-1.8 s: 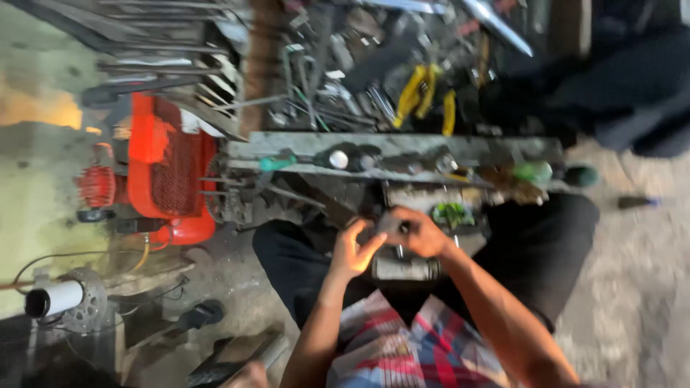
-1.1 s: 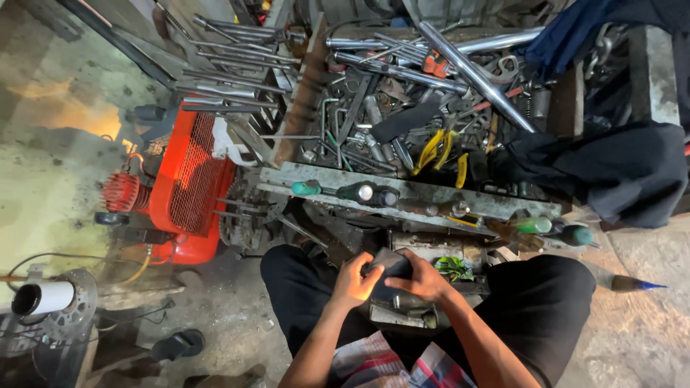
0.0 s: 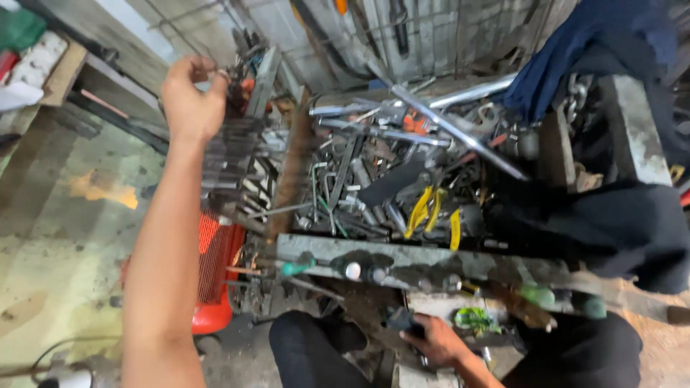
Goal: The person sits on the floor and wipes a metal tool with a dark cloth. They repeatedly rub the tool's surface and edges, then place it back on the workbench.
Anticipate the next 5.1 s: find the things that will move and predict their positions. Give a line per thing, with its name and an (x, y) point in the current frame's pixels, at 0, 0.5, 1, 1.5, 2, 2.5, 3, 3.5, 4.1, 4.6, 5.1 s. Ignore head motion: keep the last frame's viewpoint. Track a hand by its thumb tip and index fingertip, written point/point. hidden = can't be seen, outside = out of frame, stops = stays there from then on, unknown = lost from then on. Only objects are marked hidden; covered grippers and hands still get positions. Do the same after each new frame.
dark grey cloth rag: (404, 322) (415, 321) (408, 313) (404, 319) (406, 336) (394, 355) (397, 344) (410, 341) (397, 337) (384, 333) (407, 337)
bare metal pliers: hidden (244, 63) (215, 36) (104, 157) (315, 344) (381, 362) (375, 362) (390, 350) (386, 366) hidden hidden
left hand: (219, 77)/(212, 68) (243, 82)/(228, 71) (218, 46)/(203, 40) (82, 157)/(96, 142) (283, 352)/(315, 321) (357, 343)/(382, 346) (392, 377)/(363, 344) (391, 384)/(380, 354) (398, 367)/(394, 360) (388, 359)/(389, 354) (389, 354)/(383, 363)
right hand: (403, 336)/(413, 329) (414, 329)/(417, 310) (410, 329)/(409, 312) (402, 329)/(409, 322) (406, 326)/(405, 324) (422, 333)/(386, 341) (400, 338)/(402, 323) (415, 329)/(401, 324) (406, 338)/(403, 329) (393, 336)/(390, 328) (416, 320)/(405, 316)

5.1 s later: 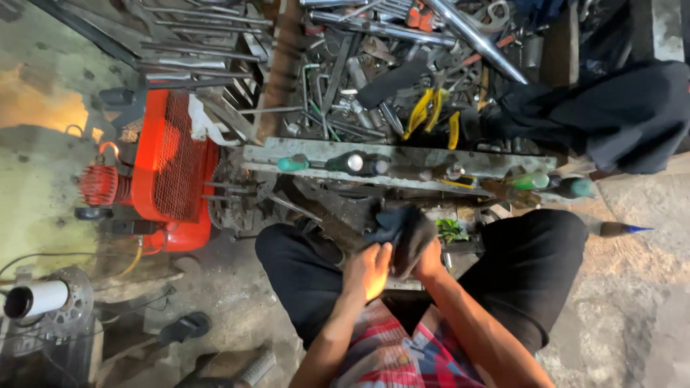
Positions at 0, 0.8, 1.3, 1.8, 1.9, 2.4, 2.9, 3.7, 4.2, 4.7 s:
dark grey cloth rag: (403, 234) (407, 252) (391, 260) (405, 262) (408, 258) (390, 258) (389, 249) (388, 260) (378, 257) (416, 231)
bare metal pliers: hidden (385, 230) (375, 234) (383, 236) (384, 236) (374, 234) (368, 228) (358, 219) (352, 226) (349, 240)
left hand: (389, 246)/(381, 256) (376, 234)/(370, 237) (367, 240)/(360, 252) (370, 238)/(366, 249) (371, 239)/(369, 248) (368, 242)/(363, 253) (360, 238)/(363, 249) (348, 223)/(353, 237) (360, 236)/(362, 249) (349, 254)/(353, 265)
right hand: (413, 218)/(402, 216) (410, 242)/(397, 259) (388, 251)/(379, 253) (385, 267)/(379, 270) (387, 262)/(382, 269) (391, 246)/(385, 258) (381, 245)/(377, 242) (389, 249)/(378, 256) (374, 265)/(381, 258) (442, 234)/(417, 236)

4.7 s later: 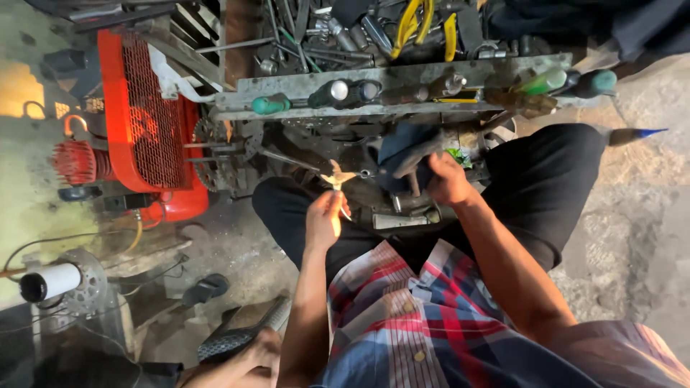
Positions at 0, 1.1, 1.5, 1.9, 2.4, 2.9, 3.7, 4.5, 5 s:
dark grey cloth rag: (406, 157) (390, 201) (392, 186) (396, 190) (389, 195) (392, 191) (411, 179) (397, 180) (400, 176)
bare metal pliers: (337, 180) hidden hidden hidden hidden hidden (366, 182) (382, 202) (390, 204)
left hand: (340, 194)/(345, 205) (368, 196)/(370, 202) (373, 186)/(375, 193) (373, 181)/(376, 188) (365, 184)/(368, 191) (367, 186)/(370, 193) (358, 188)/(375, 192) (378, 197)/(381, 209) (378, 199)/(388, 210)
right hand: (434, 156)/(408, 163) (386, 199)/(387, 199) (391, 183)/(390, 194) (393, 189)/(399, 192) (389, 195)/(396, 201) (391, 180)/(395, 196) (414, 166)/(408, 177) (392, 186)/(401, 185) (395, 175)/(399, 180)

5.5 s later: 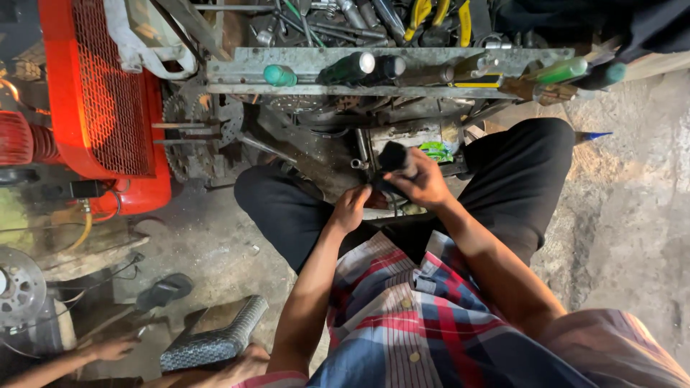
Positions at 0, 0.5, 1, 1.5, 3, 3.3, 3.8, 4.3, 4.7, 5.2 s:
dark grey cloth rag: (395, 165) (410, 149) (398, 150) (393, 172) (380, 174) (404, 148) (375, 169) (396, 180) (399, 163) (385, 174)
bare metal pliers: (383, 194) (386, 194) (385, 198) (386, 203) (363, 181) (365, 181) (364, 181) (363, 181) (363, 181) (371, 183)
left hand: (368, 188)/(378, 199) (374, 191)/(374, 203) (376, 196)/(377, 206) (372, 193)/(375, 201) (364, 184)/(362, 191) (360, 183)/(358, 189) (362, 187)/(359, 191) (365, 190)/(362, 188) (365, 186)/(361, 191) (367, 187)/(374, 178)
right hand: (391, 179)/(393, 169) (402, 150)/(408, 141) (391, 162)/(399, 146) (394, 187)/(390, 164) (379, 186)/(375, 174) (398, 163)/(399, 156) (380, 190)/(374, 166) (401, 164)/(394, 159) (398, 176)/(394, 159) (388, 184)/(380, 172)

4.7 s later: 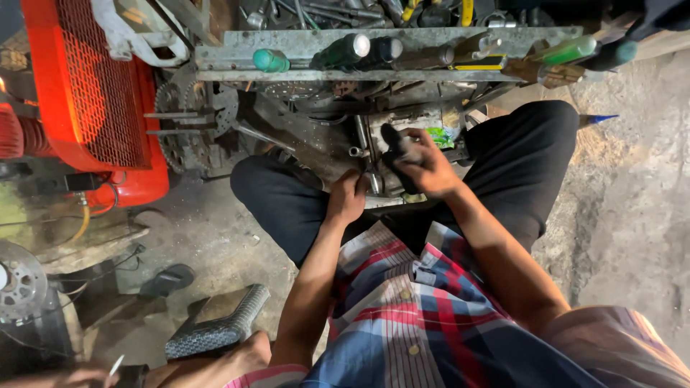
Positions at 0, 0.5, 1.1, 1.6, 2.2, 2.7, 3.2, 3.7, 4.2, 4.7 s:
dark grey cloth rag: (401, 154) (387, 164) (397, 170) (408, 147) (375, 161) (389, 155) (380, 162) (387, 145) (350, 155) (356, 153)
bare metal pliers: (363, 171) (372, 174) (387, 184) (363, 171) (363, 178) (355, 169) (364, 175) (368, 168) (341, 132) (343, 126)
left hand: (366, 177)/(361, 182) (368, 178)/(374, 169) (377, 188)/(378, 178) (370, 178)/(357, 177) (360, 176)/(359, 177) (347, 177)/(349, 178) (361, 176)/(362, 176) (362, 176)/(363, 175) (349, 168)/(350, 180) (347, 163)/(341, 175)
right hand: (400, 167)/(396, 149) (389, 175)/(381, 163) (401, 165)/(389, 162) (409, 151)/(405, 136) (381, 187)/(370, 160) (395, 168)/(392, 160) (381, 164)/(374, 151) (391, 140)/(386, 139) (358, 182)/(346, 148) (349, 295)/(295, 252)

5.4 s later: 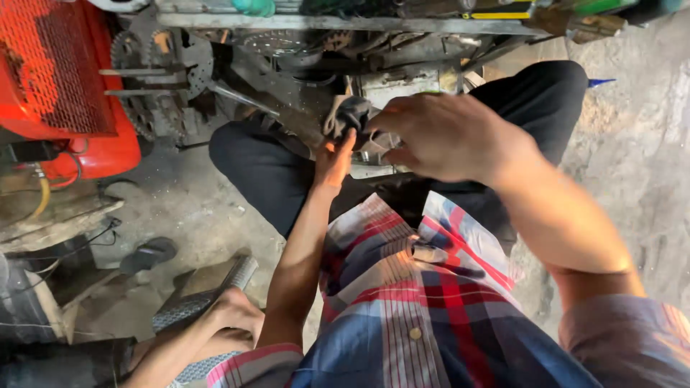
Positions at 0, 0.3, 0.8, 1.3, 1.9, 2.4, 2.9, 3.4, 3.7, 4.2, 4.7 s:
dark grey cloth rag: (354, 122) (355, 129) (364, 130) (404, 98) (375, 127) (403, 109) (384, 114) (383, 130) (381, 136) (385, 124) (379, 123)
bare metal pliers: (343, 104) (344, 107) (348, 113) (356, 145) (364, 158) (366, 155) (376, 169) (382, 171) (381, 169) (377, 149) (354, 144)
left hand: (353, 132)/(345, 154) (357, 139)/(355, 151) (359, 141)/(357, 134) (358, 152)/(353, 156) (374, 164)/(363, 150) (375, 162)/(368, 162) (378, 167)/(367, 164) (382, 174)/(383, 172) (376, 174)/(373, 176) (371, 163)/(373, 150) (354, 144)/(360, 134)
right hand: (387, 161)/(367, 124) (363, 164)/(371, 108) (367, 158)/(382, 128) (408, 107)/(404, 101) (374, 145)/(378, 122) (398, 123)/(396, 109) (376, 132)/(387, 114) (391, 140)/(381, 137) (389, 143)/(379, 140) (390, 120)/(382, 121) (381, 124)/(377, 123)

